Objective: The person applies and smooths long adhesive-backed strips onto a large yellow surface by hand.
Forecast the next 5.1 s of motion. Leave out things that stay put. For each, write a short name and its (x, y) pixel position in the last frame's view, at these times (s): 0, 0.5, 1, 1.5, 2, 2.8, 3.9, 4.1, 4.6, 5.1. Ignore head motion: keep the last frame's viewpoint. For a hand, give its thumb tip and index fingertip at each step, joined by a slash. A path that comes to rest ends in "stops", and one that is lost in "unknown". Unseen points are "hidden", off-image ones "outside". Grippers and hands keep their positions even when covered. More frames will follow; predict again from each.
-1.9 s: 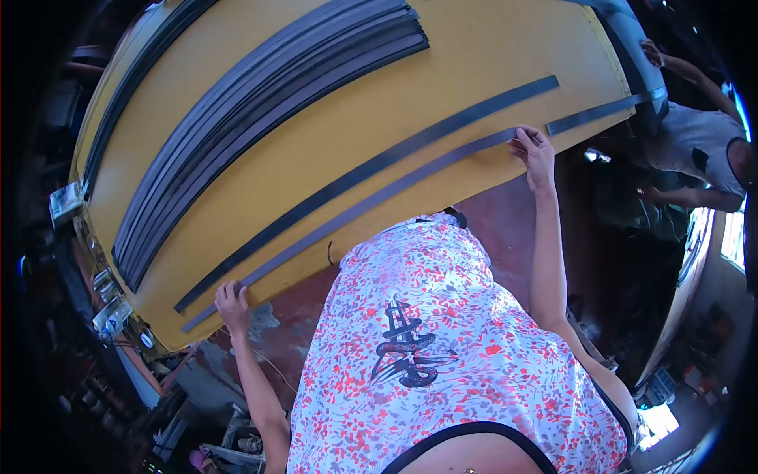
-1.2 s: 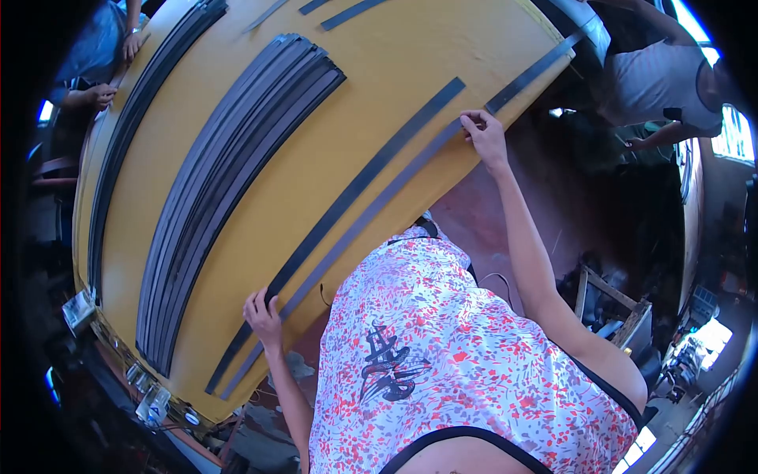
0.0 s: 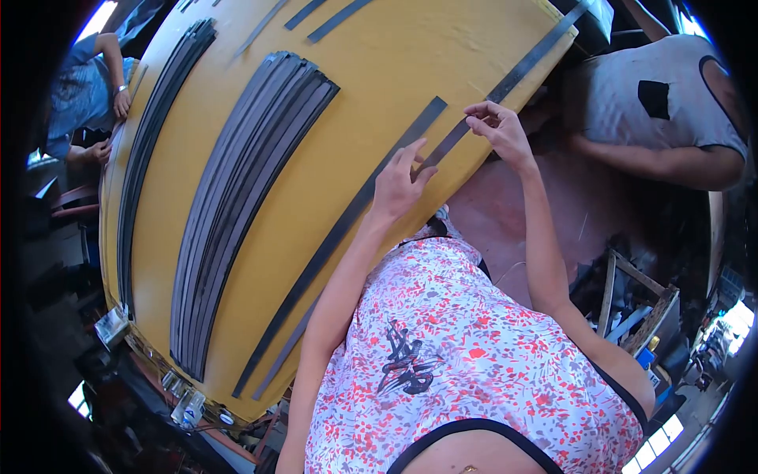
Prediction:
long gray strip: (409, 180) (387, 217) (327, 289) (328, 292) (335, 289) (408, 187) (411, 171) (421, 153) stops
left hand: (434, 175)/(422, 150) (380, 196)/(370, 181) (396, 221)/(389, 215) (300, 341)/(294, 347) (270, 385)/(258, 379) (418, 193)/(411, 170) (424, 168)/(424, 168) (420, 159)/(421, 163) (415, 156)/(414, 162) (415, 155)/(410, 159)
right hand: (467, 121)/(466, 114) (465, 120)/(463, 114) (477, 115)/(474, 109) (474, 112)/(473, 106) (436, 155)/(436, 147) (446, 143)/(445, 138) unknown

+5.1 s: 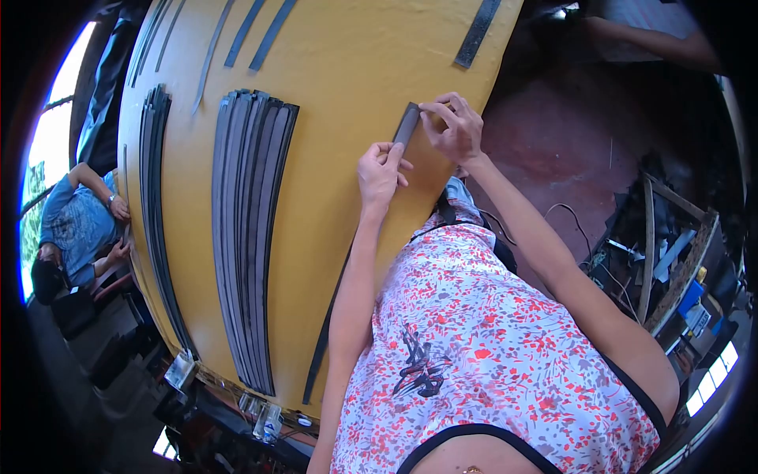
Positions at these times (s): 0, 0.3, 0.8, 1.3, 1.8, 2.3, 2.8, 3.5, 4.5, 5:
long gray strip: (402, 139) (401, 140) (401, 139) (402, 137) (401, 139) (401, 138) (401, 138) (400, 143) (378, 206) (366, 220)
right hand: (426, 114)/(425, 109) (426, 115)/(426, 110) (425, 115)/(425, 110) (430, 113)/(429, 108) (428, 114)/(425, 110) (428, 114)/(427, 107) (432, 132)/(418, 117) (433, 148)/(412, 128) (423, 143)/(410, 129) (424, 131)/(413, 114)

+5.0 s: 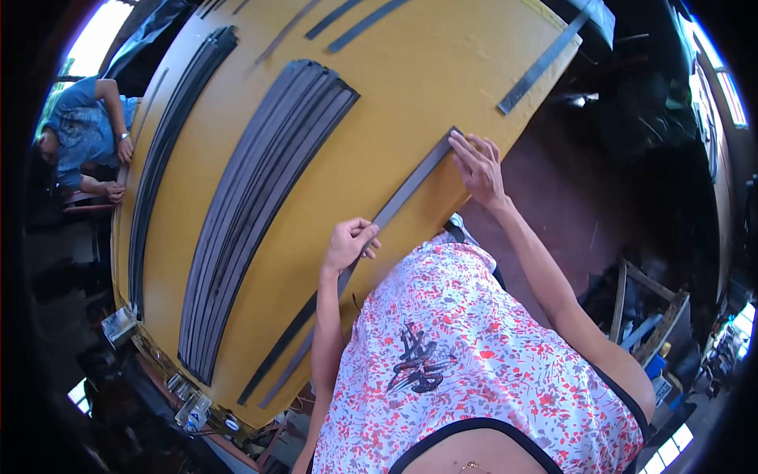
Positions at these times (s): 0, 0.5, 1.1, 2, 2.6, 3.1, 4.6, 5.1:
left hand: (375, 227)/(376, 232) (380, 227)/(381, 213) stops
right hand: (456, 159)/(452, 140) (461, 148)/(455, 137) (456, 149)/(445, 142) (442, 163)/(433, 155) (439, 165)/(431, 158) (432, 175)/(422, 166) (412, 195)/(403, 187) (407, 200)/(400, 194)

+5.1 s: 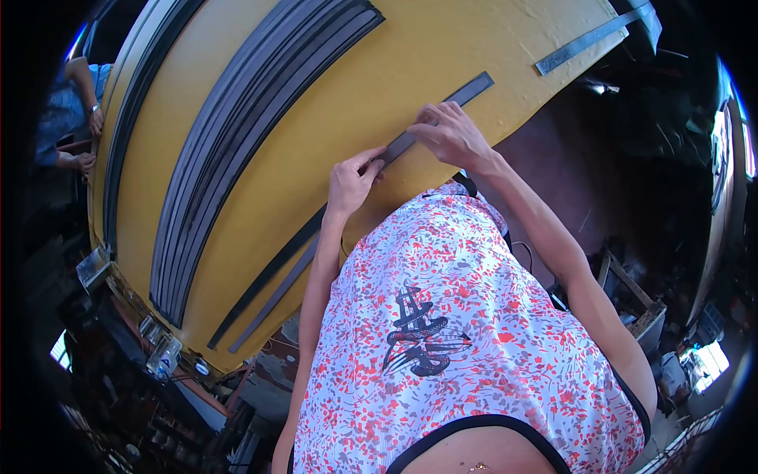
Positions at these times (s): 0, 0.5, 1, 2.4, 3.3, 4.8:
long gray strip: (387, 156) (386, 162) (410, 154) (368, 165) stops
long black strip: (317, 219) (317, 219) (334, 214) (302, 237) (297, 233) (293, 237)
left hand: (379, 162)/(382, 150) (383, 163)/(386, 149) (405, 157)/(408, 142) (368, 176)/(366, 155) stops
right hand: (420, 140)/(414, 132) (412, 176)/(391, 144) (464, 128)/(455, 98) (450, 104)/(447, 86) (426, 117)/(417, 107) (407, 137)/(397, 130)

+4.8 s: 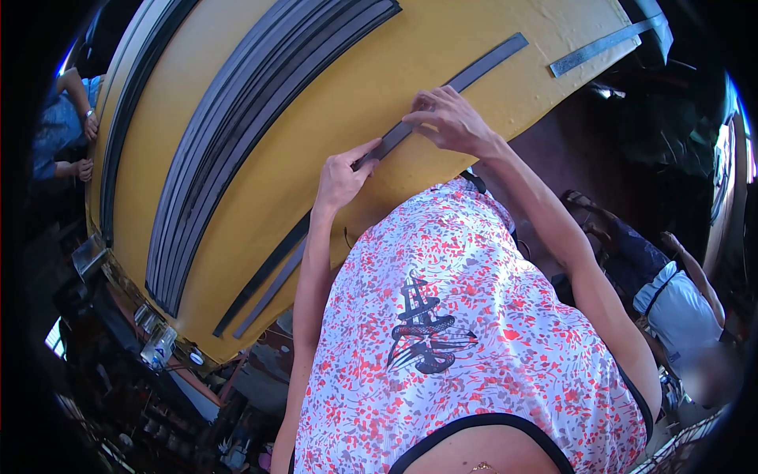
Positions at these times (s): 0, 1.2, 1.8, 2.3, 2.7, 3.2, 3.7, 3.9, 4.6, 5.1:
long gray strip: (377, 154) (380, 150) (377, 152) (380, 150) (390, 138) (388, 143) (377, 152) stops
long black strip: (303, 225) (304, 224) (306, 223) (306, 223) (315, 213) (302, 225) stops
left hand: (372, 164)/(376, 143) (376, 162)/(379, 141) (374, 160)/(376, 139) (375, 161)/(376, 141) (387, 148)/(387, 130) (390, 152)/(387, 128) (365, 173)/(364, 149) stops
right hand: (418, 130)/(408, 121) (414, 157)/(396, 126) (498, 70)/(504, 41) (499, 65)/(519, 39) (469, 92)/(463, 69) (459, 93)/(448, 82) (455, 100)/(442, 88) (455, 100)/(442, 88) (446, 107)/(434, 94) (433, 115)/(423, 105)

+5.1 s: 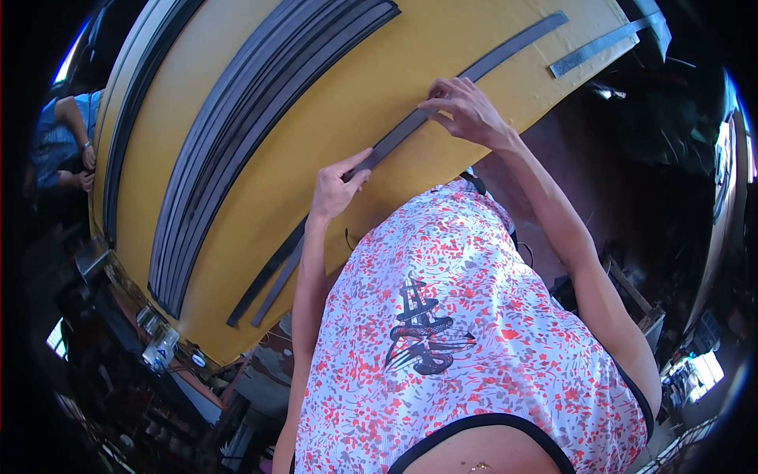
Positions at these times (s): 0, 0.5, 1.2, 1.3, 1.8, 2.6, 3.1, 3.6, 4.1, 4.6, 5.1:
long gray strip: (379, 153) (378, 153) (378, 153) (378, 153) (385, 148) (415, 120) (407, 127) (404, 131) (401, 133) (395, 138) (378, 153)
long black strip: (300, 231) (300, 230) (300, 230) (299, 230) (306, 225) (321, 213) (289, 248) stops
left hand: (368, 174)/(369, 151) (368, 174)/(368, 151) (366, 173)/(368, 151) (366, 173)/(368, 151) (372, 169)/(373, 148) (407, 138)/(407, 117) (358, 189)/(358, 164) (359, 187)/(359, 162) stops
right hand: (433, 117)/(423, 107) (428, 121)/(418, 113) (407, 143)/(396, 135) (403, 153)/(389, 141) (425, 153)/(406, 125) (436, 110)/(427, 100) (438, 110)/(428, 103) (426, 123)/(413, 114) (422, 128)/(411, 118) (412, 135)/(403, 127) (396, 148)/(385, 142)

